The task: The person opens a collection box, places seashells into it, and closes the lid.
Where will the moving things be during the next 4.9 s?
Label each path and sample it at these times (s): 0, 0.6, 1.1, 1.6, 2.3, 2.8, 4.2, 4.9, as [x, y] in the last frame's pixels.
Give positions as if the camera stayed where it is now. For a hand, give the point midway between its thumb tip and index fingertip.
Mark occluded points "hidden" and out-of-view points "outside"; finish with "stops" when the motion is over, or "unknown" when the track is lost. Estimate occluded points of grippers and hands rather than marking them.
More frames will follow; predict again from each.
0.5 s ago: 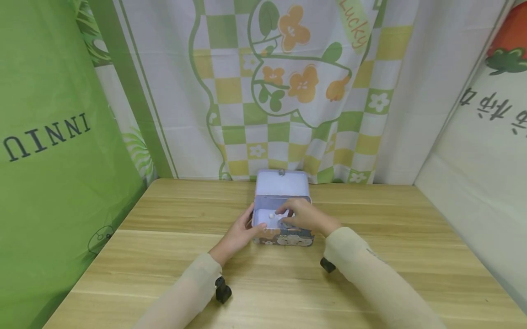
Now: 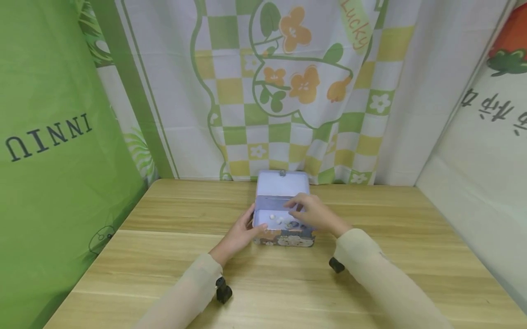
left hand: [265, 210] [264, 209] [256, 192] [261, 190] [261, 187] [260, 185] stops
right hand: [292, 209] [314, 197] [317, 196] [314, 195] [313, 193] [315, 190] [315, 193] [317, 197]

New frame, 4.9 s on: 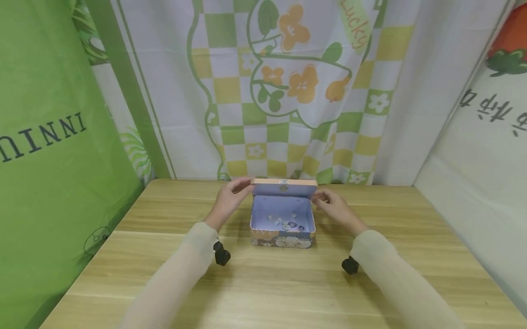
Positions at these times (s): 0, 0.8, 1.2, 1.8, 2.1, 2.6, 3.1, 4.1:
left hand: [259, 182] [259, 187] [258, 190] [259, 196] [259, 202] [259, 210] [259, 220] [259, 221]
right hand: [316, 197] [307, 204] [296, 206] [288, 213] [288, 219] [287, 229] [288, 239] [282, 246]

